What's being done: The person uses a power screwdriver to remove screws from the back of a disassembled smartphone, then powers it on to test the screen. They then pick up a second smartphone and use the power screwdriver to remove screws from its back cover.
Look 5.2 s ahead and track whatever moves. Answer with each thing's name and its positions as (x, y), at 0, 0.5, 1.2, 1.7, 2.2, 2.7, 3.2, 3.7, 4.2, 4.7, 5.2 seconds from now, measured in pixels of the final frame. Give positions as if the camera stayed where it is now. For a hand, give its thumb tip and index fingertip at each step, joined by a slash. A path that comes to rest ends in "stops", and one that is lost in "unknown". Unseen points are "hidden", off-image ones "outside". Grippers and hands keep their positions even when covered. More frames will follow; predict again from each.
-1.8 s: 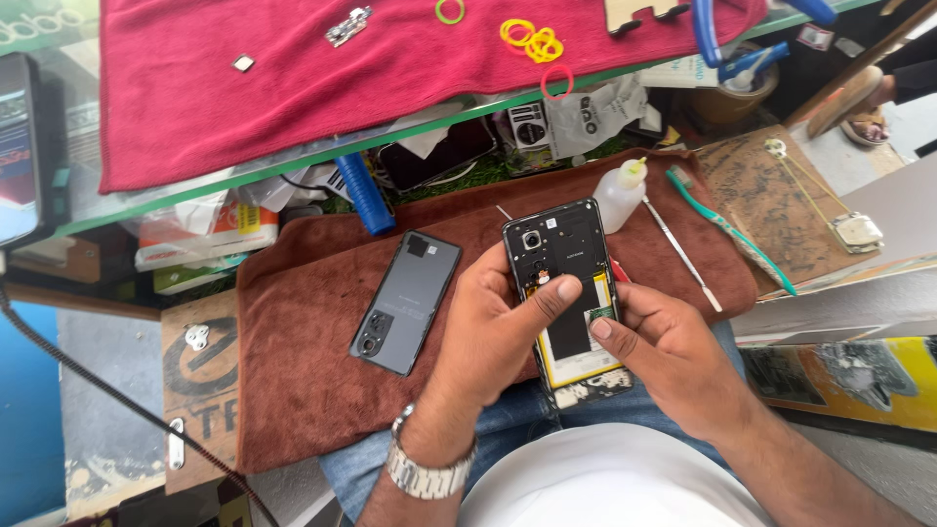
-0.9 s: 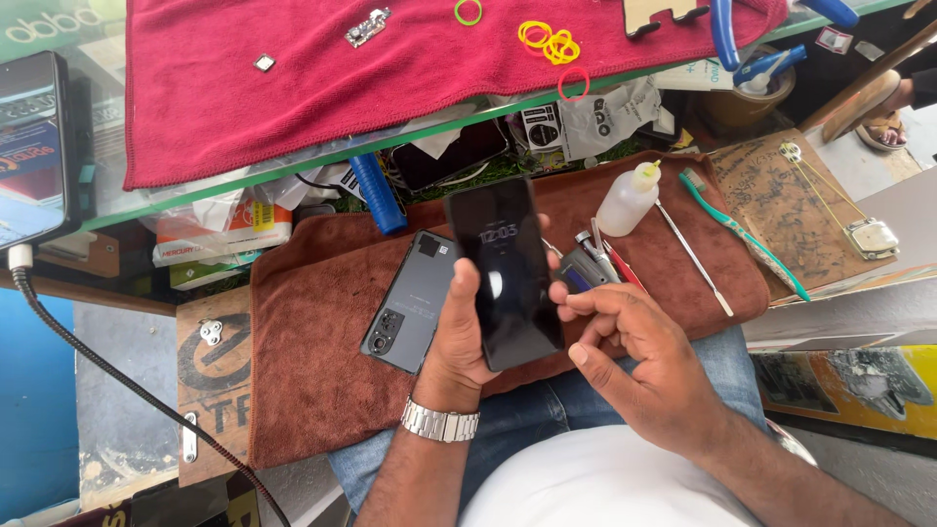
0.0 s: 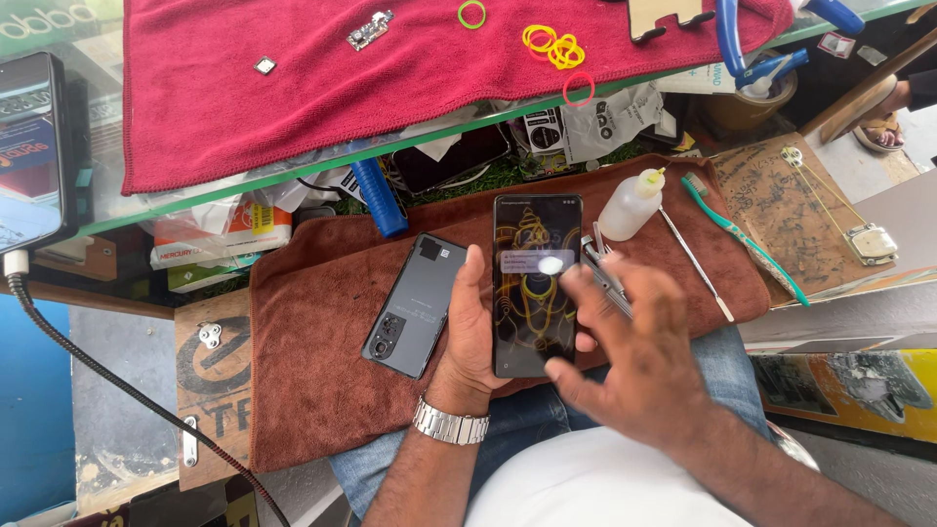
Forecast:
disassembled black smartphone: (536, 285) (527, 278) (516, 275) (516, 276) (514, 275) (512, 275) (494, 238) (501, 301) (493, 326) stops
gray phone back cover: (414, 305) (414, 305) (414, 305) (414, 305) (414, 305) (414, 305) (414, 305) (414, 305) (411, 292) (377, 250) (414, 258)
gray power screwdriver: (597, 274) (597, 274) (597, 274) (597, 274) (597, 274) (597, 274) (592, 286) (627, 332) (603, 361) (573, 405) (575, 402)
left hand: (467, 245)/(567, 253) (478, 249)/(558, 244) (470, 251)/(544, 237) (473, 265)/(546, 239) (471, 266)/(544, 243) (464, 258)/(545, 239) (499, 262)/(496, 230) (533, 324)/(486, 262) (436, 289)/(415, 264) (386, 239)/(449, 194) (398, 242)/(487, 196)
right hand: (551, 369)/(572, 288) (547, 384)/(569, 294) (547, 391)/(553, 305) (548, 391)/(554, 308) (545, 391)/(551, 318) (548, 398)/(541, 354) (582, 338)/(602, 268) (630, 317)/(620, 295) (648, 316)/(602, 316) (609, 421)/(578, 359) (619, 397)/(579, 363)

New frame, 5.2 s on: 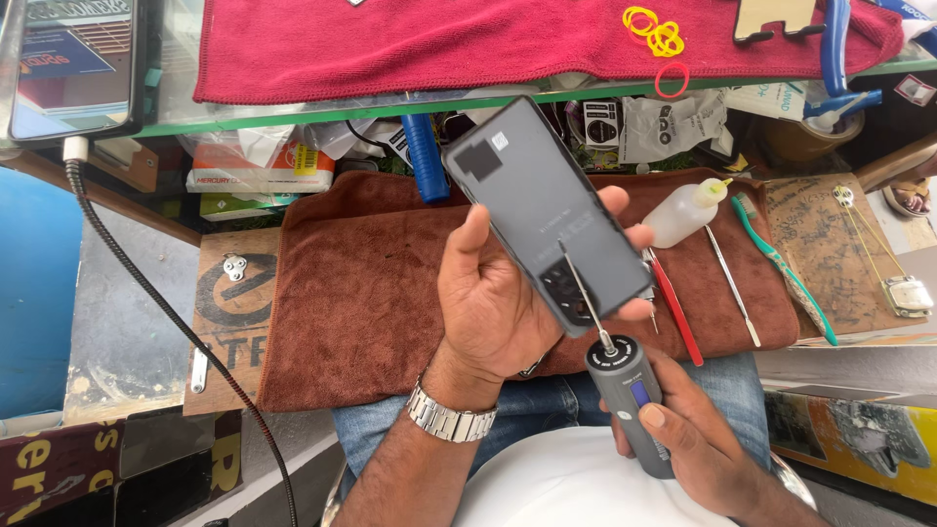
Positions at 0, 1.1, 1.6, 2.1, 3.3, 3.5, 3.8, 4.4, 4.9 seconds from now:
gray phone back cover: (546, 215) (421, 200) (427, 203) (435, 206) (424, 233) (422, 244) (427, 256) (438, 222) (461, 210)
left hand: (473, 207)/(578, 177) (352, 232)/(477, 154) (354, 230)/(479, 158) (362, 233)/(484, 167) (391, 259)/(469, 186) (472, 267)/(460, 180) (476, 274)/(461, 188) (448, 250)/(499, 184) (391, 228)/(532, 189)
right hand: (658, 406)/(611, 366) (625, 415)/(614, 364) (625, 418)/(609, 360) (619, 417)/(606, 364) (627, 422)/(609, 368) (627, 421)/(612, 370) (628, 420)/(616, 366) (630, 421)/(618, 363) (645, 417)/(638, 359)

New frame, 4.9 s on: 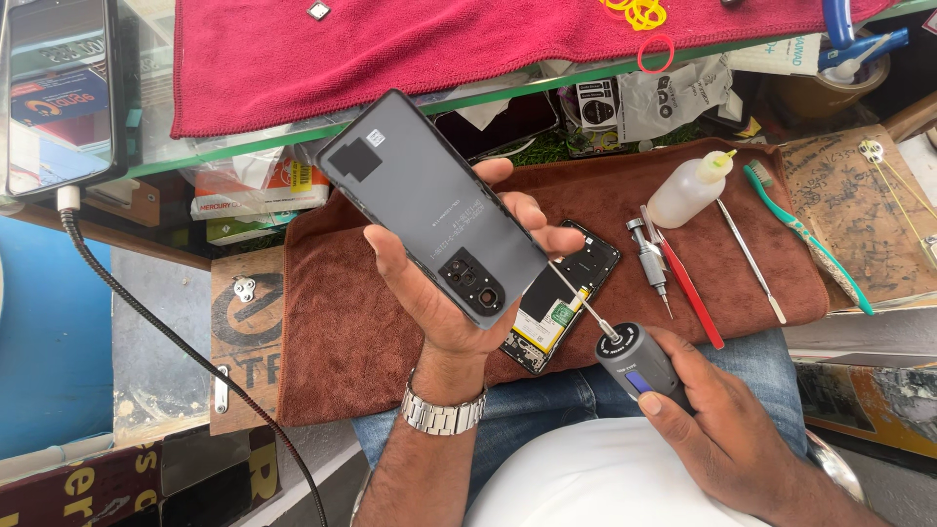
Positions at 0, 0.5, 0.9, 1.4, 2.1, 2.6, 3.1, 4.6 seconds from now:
gray phone back cover: (433, 209) (477, 214) (490, 218) (504, 221) (521, 221) (533, 229) (546, 239) (577, 267)
gray power screwdriver: (641, 370) (647, 367) (646, 364) (645, 362) (648, 354) (649, 350) (651, 348) (674, 332)
left hand: (365, 235)/(504, 178) (408, 218)/(546, 216) (430, 209)/(550, 224) (452, 206)/(562, 234) (469, 208)/(585, 220) (486, 217)/(593, 211) (499, 223)/(595, 198) (526, 237)/(609, 236)
right hand: (652, 397)/(644, 338) (652, 388)/(647, 326) (652, 388)/(652, 330) (653, 386)/(649, 328) (652, 378)/(651, 323) (655, 372)/(649, 320) (652, 370)/(651, 319) (678, 352)/(683, 302)

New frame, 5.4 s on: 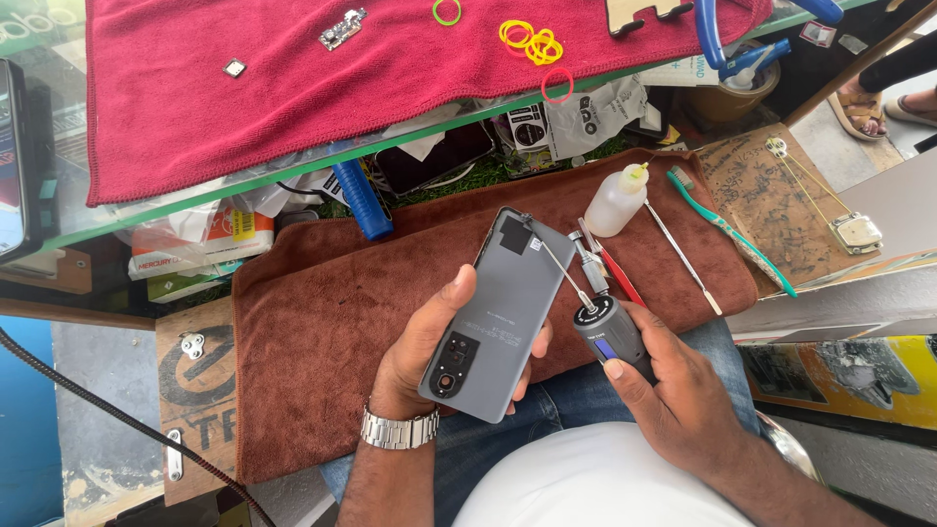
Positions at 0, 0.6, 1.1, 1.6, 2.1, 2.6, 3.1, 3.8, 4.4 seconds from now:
gray phone back cover: (496, 315) (508, 332) (506, 320) (522, 261) (489, 259) (420, 311) (397, 313) stops
gray power screwdriver: (613, 340) (606, 341) (582, 367) (569, 368) (557, 395) (588, 367) (587, 361) (585, 440) (596, 380)
left hand: (459, 266)/(541, 294) (478, 274)/(549, 315) (446, 273)/(537, 321) (463, 244)/(557, 254) (447, 255)/(533, 236) (395, 293)/(405, 279) (503, 261)/(519, 265) (251, 227)/(276, 230) (514, 258)/(533, 254)
right hand: (614, 363)/(618, 305) (608, 365)/(611, 312) (586, 391)/(584, 330) (576, 393)/(569, 332) (563, 424)/(555, 352) (575, 416)/(575, 326) (570, 404)/(571, 323) (583, 486)/(574, 386) (575, 422)/(577, 341)

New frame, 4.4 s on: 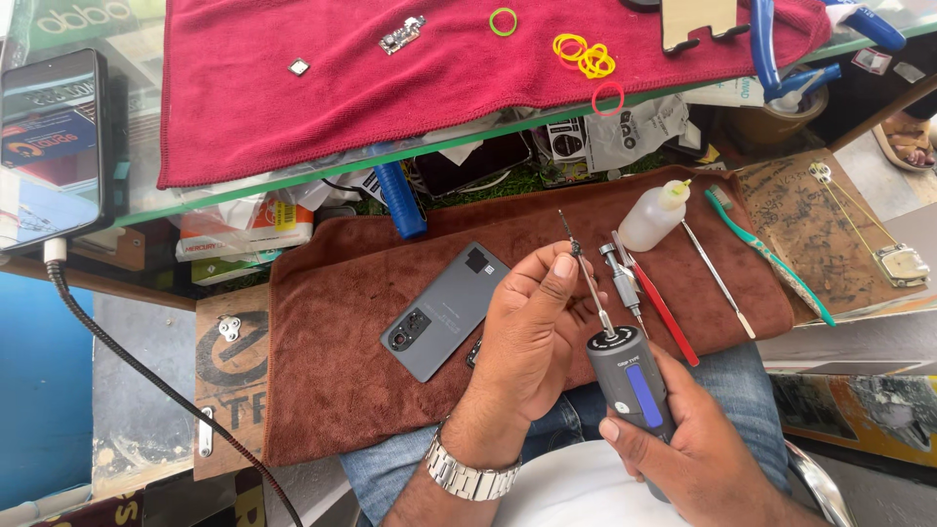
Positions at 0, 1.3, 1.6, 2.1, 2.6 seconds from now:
disassembled black smartphone: (477, 353) (477, 353) (477, 353) (477, 353) (548, 270)
gray power screwdriver: (631, 388) (632, 376) (610, 295) (535, 184) (551, 189)
left hand: (562, 260)/(579, 258) (351, 248)/(346, 245) (279, 260)/(292, 273) (303, 265)/(316, 255) (600, 332)/(590, 306)
right hand: (607, 429)/(611, 349) (610, 416)/(613, 348) (600, 330)/(616, 260) (540, 223)/(552, 156) (611, 288)/(573, 303)

